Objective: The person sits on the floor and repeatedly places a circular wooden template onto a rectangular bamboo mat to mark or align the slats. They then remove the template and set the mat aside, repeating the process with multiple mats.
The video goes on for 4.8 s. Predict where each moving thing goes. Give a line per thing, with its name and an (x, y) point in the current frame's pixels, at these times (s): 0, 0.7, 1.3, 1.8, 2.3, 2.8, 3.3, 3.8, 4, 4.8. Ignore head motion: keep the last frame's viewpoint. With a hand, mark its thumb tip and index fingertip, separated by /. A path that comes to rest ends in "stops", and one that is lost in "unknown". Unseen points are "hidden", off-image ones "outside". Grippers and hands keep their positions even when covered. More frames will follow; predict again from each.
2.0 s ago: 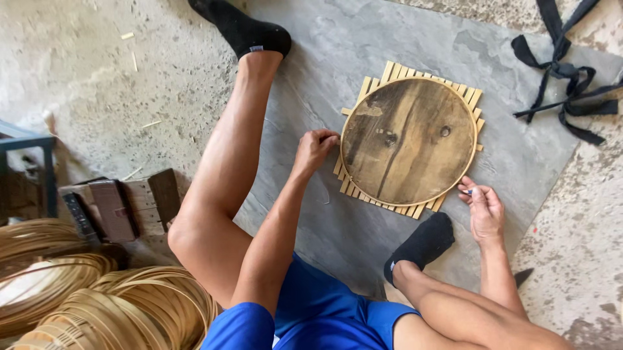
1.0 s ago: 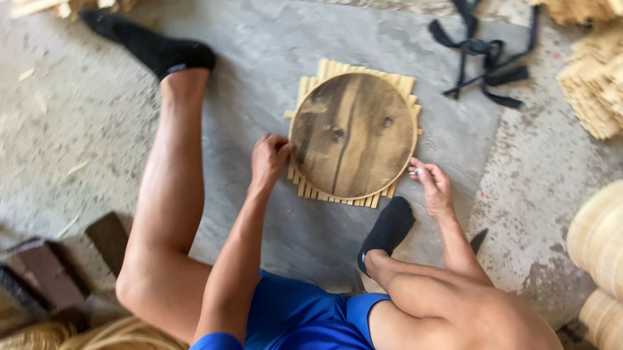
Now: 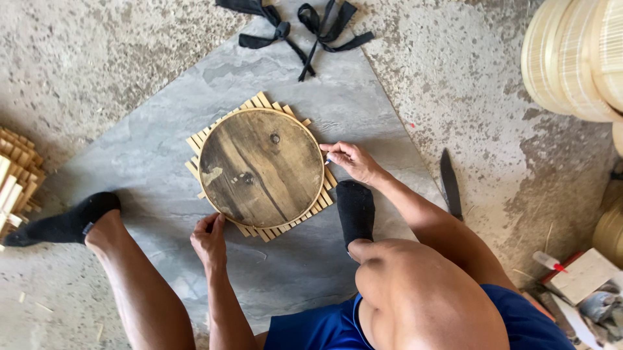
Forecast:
small blue marking pen: (329, 160) (330, 159) (329, 157) (326, 148) (328, 148) (324, 149) (330, 142) (335, 143) (333, 144) (322, 156)
left hand: (220, 215)/(217, 213) (222, 217)/(220, 214) (212, 253)/(218, 248) outside (197, 220)/(192, 217) (209, 214)/(208, 211) (196, 214)/(202, 210) (206, 220)/(208, 217) (209, 221)/(210, 217) (212, 213)/(212, 210)
right hand: (330, 155)/(326, 154) (332, 152)/(329, 155) (330, 147)/(327, 150) (326, 142)/(324, 145) (326, 140)/(324, 142) (323, 142)/(323, 144) (333, 135)/(331, 138) (337, 138)/(335, 140) (333, 138)/(331, 141) (326, 147)/(322, 152)

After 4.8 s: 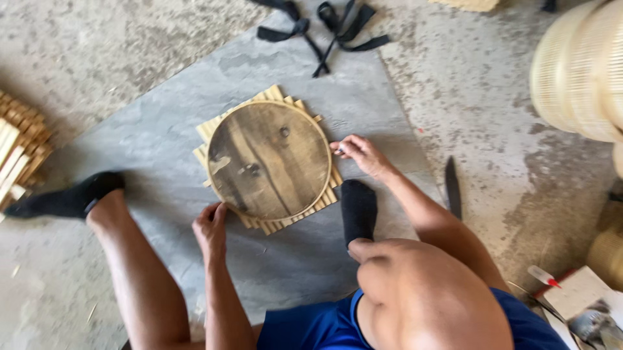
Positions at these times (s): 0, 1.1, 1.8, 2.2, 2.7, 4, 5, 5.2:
small blue marking pen: (339, 153) (240, 143) hidden hidden (251, 96) hidden hidden hidden
left hand: (222, 202)/(221, 200) (270, 177)/(253, 153) (274, 170)/(260, 144) (278, 172)/(255, 144) (287, 181)/(261, 146) (288, 184)/(260, 138) (266, 177)/(239, 138) (266, 174)/(239, 136)
right hand: (344, 144)/(338, 148) (244, 140)/(242, 133) (196, 162)/(198, 163) (201, 139)/(199, 141) (252, 94)/(251, 91) (336, 147)/(337, 141) (223, 219)/(220, 212) (228, 226)/(227, 220)

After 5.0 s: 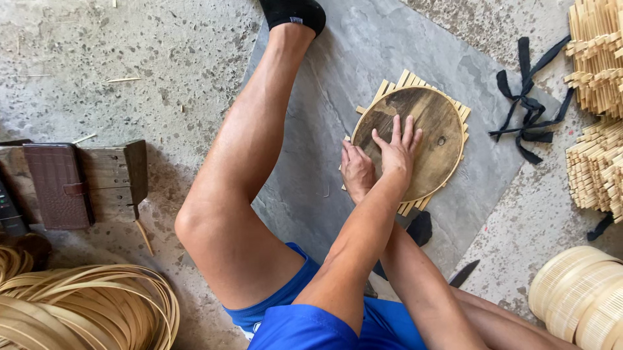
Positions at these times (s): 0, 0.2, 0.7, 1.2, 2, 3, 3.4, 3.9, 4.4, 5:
round wooden template: (408, 144) (408, 144) (408, 144) (408, 144) (408, 144) (408, 144) (408, 144) (408, 144) (408, 144) (409, 125)
small blue marking pen: hidden hidden hidden hidden hidden hidden (375, 205) (418, 202) (540, 191) (476, 180)
left hand: (393, 164)/(421, 128) (395, 163)/(422, 127) (393, 163)/(421, 126) (387, 167)/(420, 127) (383, 131)/(403, 98) (393, 156)/(417, 124) (399, 155)/(416, 126) (387, 154)/(423, 124) (389, 174)/(418, 127) (373, 98)/(374, 105)
right hand: (344, 149)/(344, 142) (343, 158)/(344, 153) (341, 166)/(341, 160) (343, 166)/(343, 157) (339, 187)/(337, 172) (350, 188)/(346, 177) (380, 217)/(374, 207) (423, 208)/(418, 206) (532, 203)/(533, 199) (483, 182)/(474, 177)

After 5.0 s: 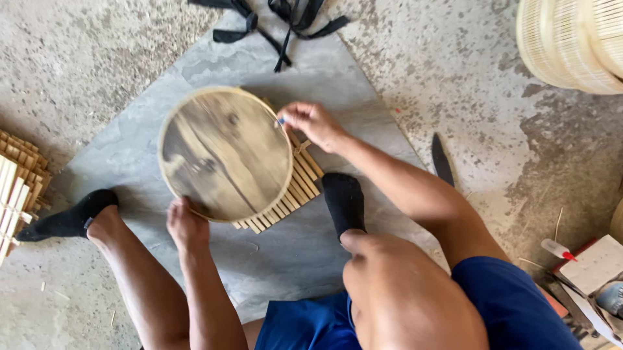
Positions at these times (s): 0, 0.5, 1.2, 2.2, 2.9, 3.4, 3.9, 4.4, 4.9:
round wooden template: (226, 155) (66, 114) (106, 48) stops
bamboo slat mat: (255, 165) (255, 165) (235, 164) outside outside stops
bamboo slat mat: hidden hidden hidden outside outside outside (203, 148) (241, 174) (248, 170)
small blue marking pen: (281, 122) (290, 135) (287, 138) (315, 141) (312, 147) (311, 155) (313, 129) (286, 151) (309, 129)
left hand: (180, 198)/(186, 199) (80, 160)/(78, 155) (188, 204)/(191, 200) outside (110, 3)/(130, 6) outside (168, 226)/(173, 220) (196, 221)/(195, 213) (158, 131)/(165, 123)
right hand: (284, 115)/(280, 120) (292, 121)/(292, 131) (284, 121)/(285, 132) (306, 127)/(311, 138) (314, 136)/(314, 145) (314, 144)/(312, 154) (316, 118)/(313, 129) (282, 141)/(287, 141) (312, 118)/(309, 123)

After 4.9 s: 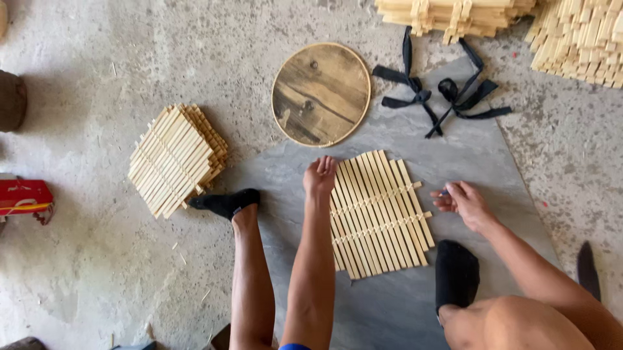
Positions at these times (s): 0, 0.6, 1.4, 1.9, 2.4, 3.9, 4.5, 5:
round wooden template: (321, 94) (313, 127) (376, 212) (379, 212) (377, 211) (378, 205) (381, 207) (378, 212)
small blue marking pen: (444, 193) (450, 198) hidden hidden hidden (457, 197) (463, 197) (415, 166)
left hand: (314, 160)/(320, 156) (294, 178)/(294, 178) (333, 254)/(333, 254) (341, 254)/(337, 258) (327, 247)/(326, 245) (330, 243)/(331, 241) (335, 243)/(335, 241) (366, 226)/(353, 205)
right hand: (450, 184)/(445, 188) (453, 187)/(448, 192) (429, 209)/(429, 207) (429, 212)/(431, 213) (436, 203)/(433, 206) (451, 190)/(450, 190) (456, 188)/(456, 189) (411, 164)/(420, 160)

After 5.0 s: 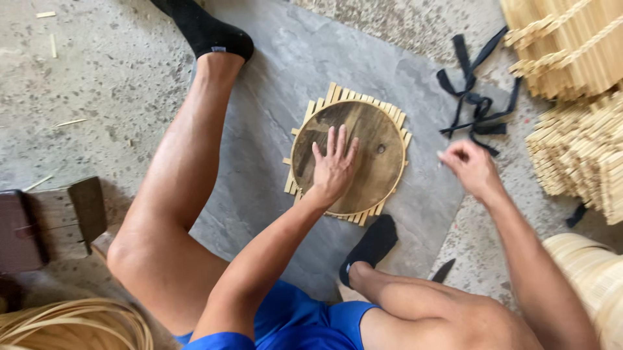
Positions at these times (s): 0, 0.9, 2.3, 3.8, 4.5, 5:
small blue marking pen: (441, 160) hidden (418, 147) hidden hidden hidden
left hand: (346, 165)/(353, 138) (356, 162)/(359, 134) (354, 180)/(365, 137) (355, 166)/(362, 133) (353, 160)/(363, 127) (341, 175)/(362, 129)
right hand: (441, 157)/(449, 159) (300, 116)/(301, 116) (421, 150)/(423, 148) (336, 212)/(335, 204) (291, 189)/(290, 182) (296, 196)/(294, 187)

